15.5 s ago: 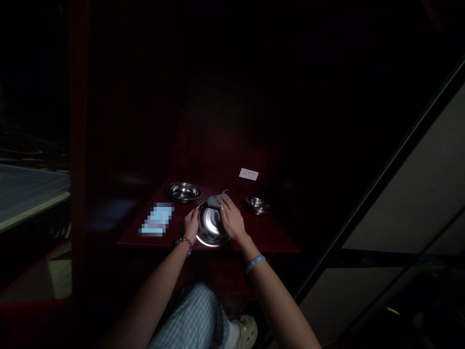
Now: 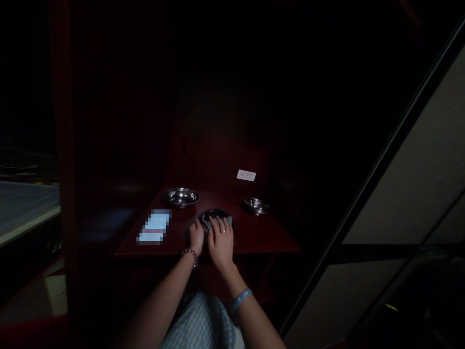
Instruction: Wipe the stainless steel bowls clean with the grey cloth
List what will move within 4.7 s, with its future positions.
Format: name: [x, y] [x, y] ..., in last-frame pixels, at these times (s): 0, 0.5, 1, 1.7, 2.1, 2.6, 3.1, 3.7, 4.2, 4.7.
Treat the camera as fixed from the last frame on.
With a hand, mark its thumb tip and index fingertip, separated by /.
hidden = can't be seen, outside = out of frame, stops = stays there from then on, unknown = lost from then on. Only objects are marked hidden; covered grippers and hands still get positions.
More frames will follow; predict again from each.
large stainless steel bowl: [214, 226] [212, 230] [214, 229] [217, 231] [216, 228] [212, 217] [220, 225] [225, 216] [219, 218] [220, 219]
grey cloth: [212, 223] [220, 214] [231, 227] [237, 227] [237, 227] [234, 220] [240, 228] [244, 222] [238, 223] [242, 222]
left hand: [200, 215]/[203, 226] [198, 217]/[204, 224] [197, 216]/[203, 225] [198, 212]/[201, 227] [196, 212]/[200, 225] [190, 217]/[200, 223] unknown
right hand: [215, 231]/[213, 219] [211, 212]/[209, 207] [233, 218]/[228, 213] [240, 216]/[232, 217] [238, 215]/[228, 220] [236, 217]/[225, 213] [242, 215]/[229, 215] [245, 220]/[235, 214] [240, 219]/[232, 214] [243, 222]/[235, 216]

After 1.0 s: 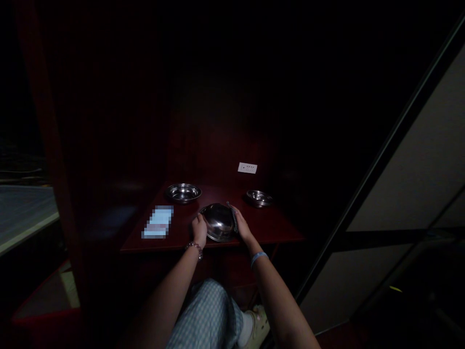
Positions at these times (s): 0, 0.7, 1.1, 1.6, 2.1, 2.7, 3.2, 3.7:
large stainless steel bowl: [217, 222] [220, 223] [219, 220] [214, 210] [222, 218] [227, 209] [221, 211] [223, 212]
grey cloth: [234, 219] [239, 219] [239, 218] [236, 212] [242, 219] [247, 214] [241, 215] [245, 214]
right hand: [235, 210]/[230, 205] [242, 208]/[234, 209] [240, 207]/[231, 212] [238, 209]/[227, 206] [244, 206]/[231, 207] [248, 212]/[238, 206] [243, 210]/[234, 206] [246, 213]/[238, 208]

